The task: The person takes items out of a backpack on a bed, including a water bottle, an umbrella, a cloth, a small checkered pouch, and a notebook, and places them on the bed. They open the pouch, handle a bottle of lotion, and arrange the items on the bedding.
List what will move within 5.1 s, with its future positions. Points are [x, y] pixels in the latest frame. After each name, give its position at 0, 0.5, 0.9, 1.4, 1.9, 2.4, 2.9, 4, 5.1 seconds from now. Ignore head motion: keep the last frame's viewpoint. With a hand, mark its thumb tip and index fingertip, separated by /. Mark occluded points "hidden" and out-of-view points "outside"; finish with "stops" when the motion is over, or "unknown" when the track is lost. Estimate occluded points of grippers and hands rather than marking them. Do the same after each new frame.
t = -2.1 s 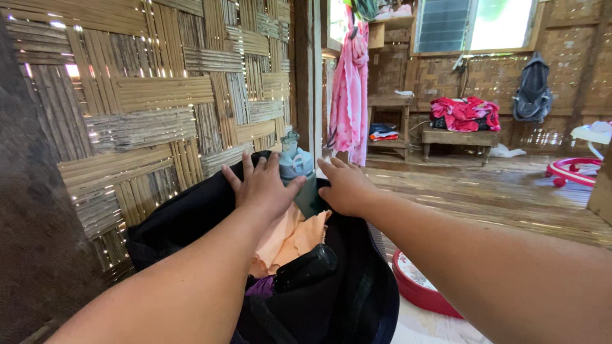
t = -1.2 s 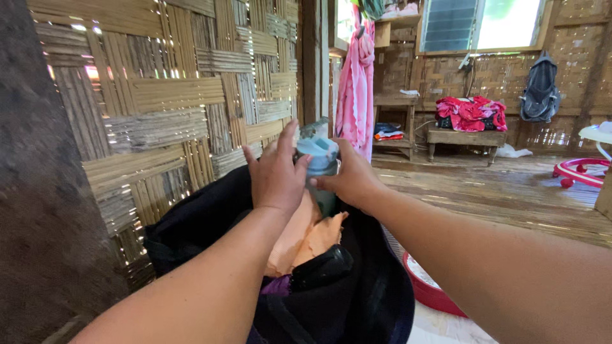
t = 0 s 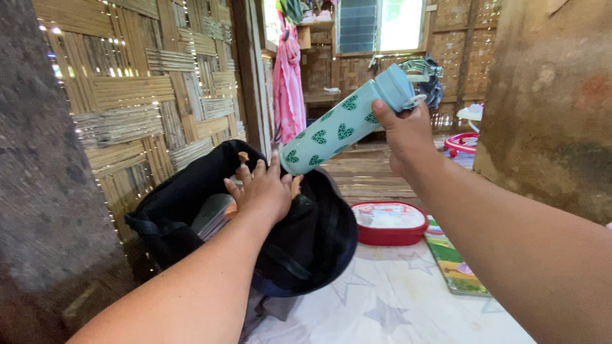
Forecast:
light blue water bottle with green hearts: [342, 124] [466, 153] [483, 218] [487, 217] [492, 217] [502, 217] [505, 222] [489, 217] [481, 216]
left hand: [290, 176]/[274, 152] [425, 145]/[406, 116] [472, 174]/[462, 136] [473, 164]/[483, 152] [505, 167]/[488, 162] [504, 162]/[493, 162] [504, 163]/[490, 147] [500, 175]/[463, 169] [501, 177]/[461, 167]
right hand: [375, 103]/[390, 89] [485, 121]/[493, 103] [478, 197]/[486, 170] [475, 191]/[490, 152] [487, 196]/[486, 155] [509, 164]/[492, 164] [513, 161]/[491, 151] [476, 156]/[467, 162] [498, 177]/[461, 189]

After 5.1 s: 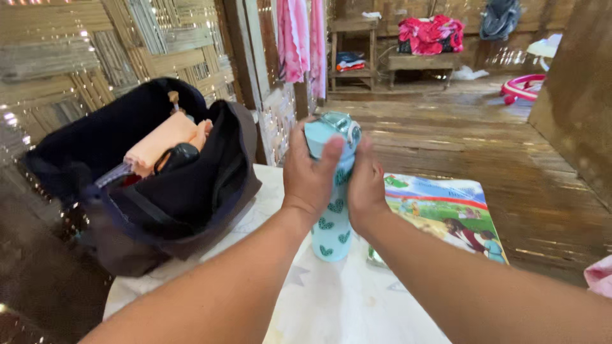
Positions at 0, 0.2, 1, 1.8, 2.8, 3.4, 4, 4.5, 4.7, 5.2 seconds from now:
light blue water bottle with green hearts: [332, 191] [327, 190] [265, 152] [292, 162] [289, 140] [308, 131] [286, 133] [295, 126] [304, 125] [326, 140]
left hand: [338, 141]/[313, 122] [338, 150]/[313, 124] [244, 55]/[257, 74] [266, 65]/[284, 87] [281, 61]/[256, 77] [270, 60]/[298, 82] [289, 81]/[288, 96] [274, 69]/[309, 92] [278, 73]/[304, 99] [308, 116]/[317, 111]
right hand: [368, 139]/[340, 150] [366, 132]/[340, 145] [245, 171]/[289, 125] [301, 160]/[322, 140] [273, 202]/[323, 135] [295, 95]/[331, 56] [276, 200]/[331, 143] [300, 164]/[321, 136] [330, 153]/[338, 138] [316, 129]/[332, 117]

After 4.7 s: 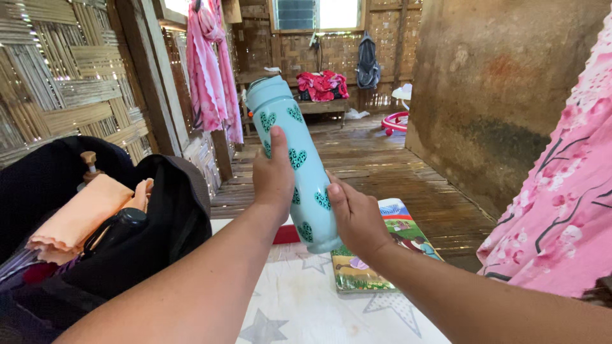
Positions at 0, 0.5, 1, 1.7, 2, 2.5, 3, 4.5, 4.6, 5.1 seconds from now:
light blue water bottle with green hearts: [296, 164] [312, 176] [321, 202] [317, 196] [286, 197] [263, 201] [276, 203] [315, 198] stops
left hand: [275, 123]/[286, 144] [299, 157]/[296, 153] [312, 185]/[293, 170] [327, 169]/[290, 143] [300, 169]/[275, 153] [276, 175]/[241, 155] [287, 180]/[260, 163] [331, 200]/[296, 169] stops
right hand: [330, 185]/[325, 173] [309, 167]/[311, 157] [327, 202]/[326, 176] [325, 189]/[316, 146] [309, 192]/[293, 159] [292, 213]/[277, 190] [294, 209]/[285, 194] [336, 215]/[325, 191] stops

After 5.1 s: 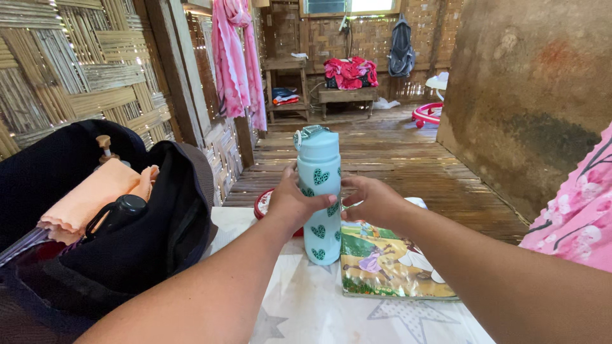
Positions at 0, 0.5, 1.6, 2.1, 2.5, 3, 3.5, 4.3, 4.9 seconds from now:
light blue water bottle with green hearts: [319, 197] [325, 198] [332, 204] [300, 201] [286, 200] [280, 238] [273, 200] [237, 194] [237, 195]
left hand: [335, 201]/[300, 161] [340, 199]/[288, 158] [308, 200]/[272, 155] [222, 174]/[217, 151] [209, 130]/[194, 86] [235, 158]/[236, 131] [242, 142]/[208, 105] [227, 150]/[217, 119] [224, 152]/[217, 121]
right hand: [343, 218]/[334, 183] [353, 224]/[348, 181] [332, 216]/[365, 155] [288, 202]/[312, 167] [257, 205]/[275, 155] [269, 265]/[254, 216] [257, 198]/[266, 159] [222, 201]/[241, 161] [225, 213]/[237, 137]

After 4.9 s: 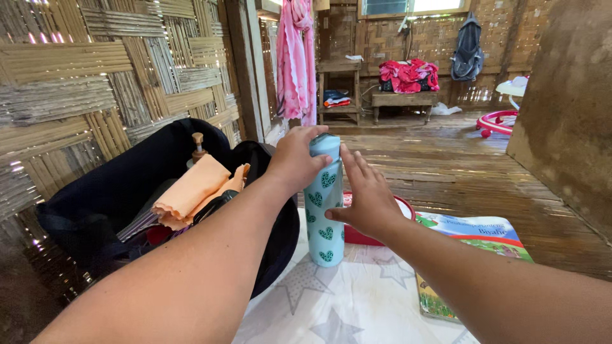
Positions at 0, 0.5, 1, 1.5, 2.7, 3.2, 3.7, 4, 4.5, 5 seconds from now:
light blue water bottle with green hearts: [324, 201] [329, 204] [408, 212] [412, 211] [400, 204] stops
purple folding umbrella with black handle: [212, 207] [212, 207] [212, 207] [212, 207] [212, 207] [212, 207] [212, 207] [212, 207] [212, 207] [173, 190]
left hand: [329, 159]/[325, 127] [343, 160]/[335, 129] [438, 164]/[428, 127] [452, 170]/[424, 107] [414, 142]/[397, 94] [217, 144]/[210, 107] [179, 151]/[165, 128] [182, 159]/[176, 147] [163, 181]/[170, 172] [117, 155]/[147, 164]
right hand: [327, 220]/[345, 145] [340, 224]/[358, 147] [425, 233]/[450, 152] [439, 234]/[462, 156] [432, 210]/[482, 134] [268, 196]/[266, 143] [202, 160]/[205, 133] [199, 176]/[207, 169] [160, 206]/[187, 191] [131, 125]/[166, 122]

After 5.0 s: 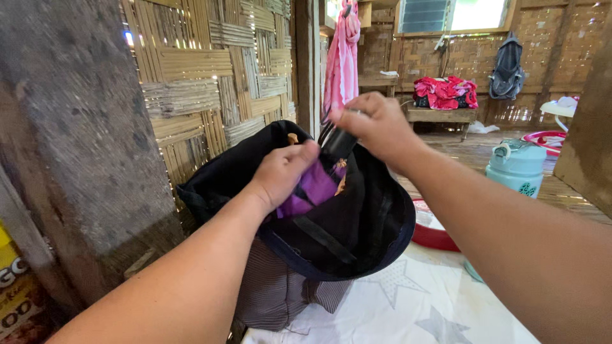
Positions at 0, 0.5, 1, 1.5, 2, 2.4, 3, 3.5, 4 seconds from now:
purple folding umbrella with black handle: [311, 182] [317, 168] [408, 110] [473, 152] [471, 168] [467, 178] [482, 184] [457, 195] [447, 208]
left hand: [319, 143]/[322, 154] [358, 147]/[344, 128] outside/[441, 20] [562, 103]/[478, 66] [473, 99]/[469, 114] [535, 105]/[468, 102] [516, 87]/[500, 103] [465, 95]/[456, 107] [453, 105]/[443, 117]
right hand: [335, 117]/[344, 117] [371, 92]/[361, 94] [446, 127]/[424, 101] [546, 137]/[519, 134] [552, 152]/[509, 150] [541, 176]/[551, 136] [551, 183]/[543, 143] [546, 194]/[539, 178] [560, 150]/[549, 157]

